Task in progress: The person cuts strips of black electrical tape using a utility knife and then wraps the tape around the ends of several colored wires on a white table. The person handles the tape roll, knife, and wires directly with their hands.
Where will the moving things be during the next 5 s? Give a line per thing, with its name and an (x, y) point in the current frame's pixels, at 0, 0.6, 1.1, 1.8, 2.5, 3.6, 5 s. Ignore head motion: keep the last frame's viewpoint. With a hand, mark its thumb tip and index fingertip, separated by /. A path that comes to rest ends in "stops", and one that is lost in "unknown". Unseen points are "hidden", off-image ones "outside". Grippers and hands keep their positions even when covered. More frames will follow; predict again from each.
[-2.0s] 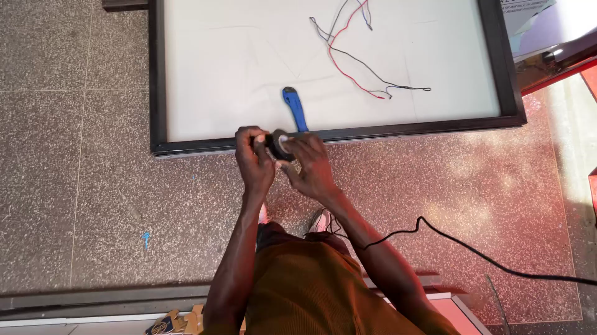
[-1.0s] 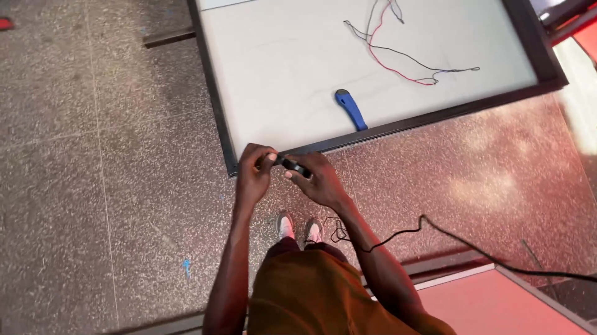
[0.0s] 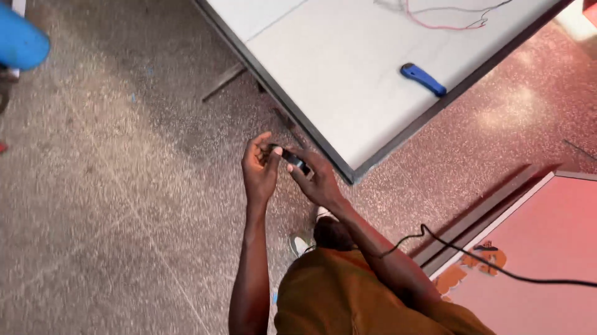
black electrical tape roll: (295, 161) (248, 102) (170, 73) outside outside outside outside
left hand: (278, 149)/(269, 135) (240, 86)/(233, 70) (177, 55)/(180, 42) outside outside outside outside
right hand: (288, 168)/(288, 148) (235, 110)/(241, 80) (152, 70)/(163, 51) outside outside outside (304, 8)/outside

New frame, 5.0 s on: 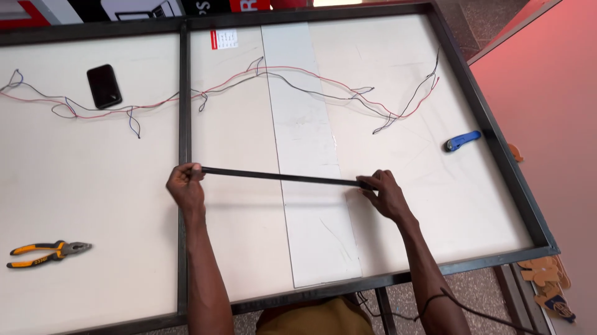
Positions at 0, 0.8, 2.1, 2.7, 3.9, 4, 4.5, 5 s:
black electrical tape roll: (371, 184) (359, 151) (343, 150) (344, 153) (340, 154) (339, 153) (332, 147) (349, 149)
left hand: (200, 164)/(195, 163) (210, 161)/(212, 162) (207, 160)/(196, 154) (233, 165)/(211, 157) (332, 175)/(312, 156) (341, 174)/(321, 154) (339, 171)/(320, 150) (349, 173)/(337, 153)
right hand: (363, 191)/(357, 180) (354, 152)/(355, 142) (347, 150)/(348, 143) (347, 153)/(348, 146) (343, 157)/(341, 144) (342, 156)/(340, 142) (337, 147)/(333, 136) (347, 151)/(353, 139)

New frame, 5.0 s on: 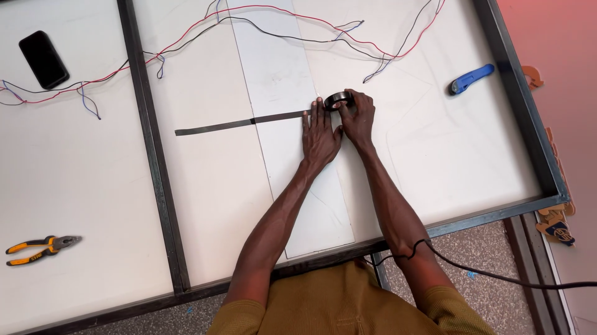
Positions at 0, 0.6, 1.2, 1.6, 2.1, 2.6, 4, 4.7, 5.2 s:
black electrical tape roll: (339, 100) (349, 101) (395, 90) (381, 87) (385, 93) stops
blue utility knife: (470, 79) (470, 79) (470, 79) (470, 79) (434, 95) (405, 111) (206, 172) (215, 169) (215, 162)
left hand: (343, 127)/(328, 104) (346, 125)/(331, 103) (352, 124)/(339, 102) (386, 121)/(368, 93) (375, 116)/(359, 89) (256, 145)/(236, 129) (218, 154)/(197, 133) (212, 151)/(196, 133) (212, 151)/(190, 133)
right hand: (338, 102)/(345, 87) (355, 100)/(345, 82) (399, 87)/(400, 68) (379, 97)/(394, 71) (404, 107)/(422, 105) (393, 124)/(401, 103) (215, 172)/(218, 148) (216, 175)/(222, 147) (224, 167)/(224, 143)

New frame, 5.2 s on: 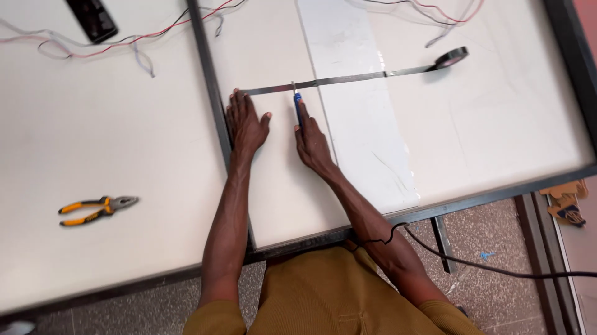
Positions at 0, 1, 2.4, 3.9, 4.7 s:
blue utility knife: (300, 114) (291, 111) (346, 121) (401, 123) (437, 90)
left hand: (271, 114)/(247, 95) (275, 129)/(255, 109) (275, 127)/(255, 108) (359, 142)/(346, 116) (372, 129)/(351, 109)
right hand: (297, 124)/(299, 98) (295, 123)/(289, 98) (346, 132)/(342, 107) (398, 133)/(401, 107) (436, 95)/(440, 73)

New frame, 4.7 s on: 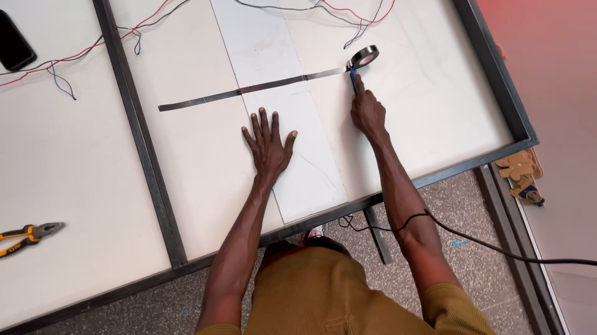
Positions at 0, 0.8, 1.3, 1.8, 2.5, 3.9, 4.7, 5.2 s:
blue utility knife: (356, 89) (357, 130) (331, 133) stops
left hand: (296, 132)/(276, 114) (295, 130)/(274, 113) (294, 132)/(277, 114) (280, 104)/(268, 91) (217, 119)/(214, 110) (240, 103)/(228, 83) (339, 79)/(331, 58) (312, 93)/(317, 86)
right hand: (355, 94)/(356, 73) (351, 141)/(357, 115) (323, 152)/(329, 133) (345, 55)/(374, 27) (233, 54)/(247, 9) (253, 157)/(251, 143) (317, 132)/(312, 122) (365, 59)/(362, 42)

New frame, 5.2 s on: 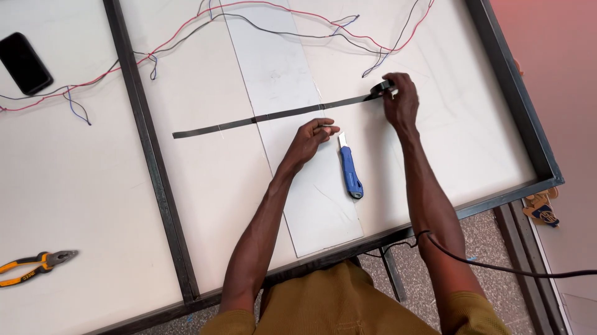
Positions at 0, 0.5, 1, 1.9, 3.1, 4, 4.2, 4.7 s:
black electrical tape roll: (384, 87) (351, 132) (282, 175) (271, 210) (326, 156) (324, 131) (323, 135) (320, 135)
left hand: (330, 128)/(335, 119) (326, 125)/(338, 120) (268, 159)/(272, 159) (166, 165)/(173, 167) (138, 164)/(142, 163) (189, 149)/(181, 145) (188, 151)/(158, 144) (215, 154)/(189, 148)
right hand: (385, 91)/(383, 76) (346, 132)/(355, 126) (281, 196)/(282, 181) (281, 225)/(268, 218) (339, 156)/(328, 159) (314, 140)/(317, 132) (313, 143)/(316, 135) (310, 145)/(313, 138)

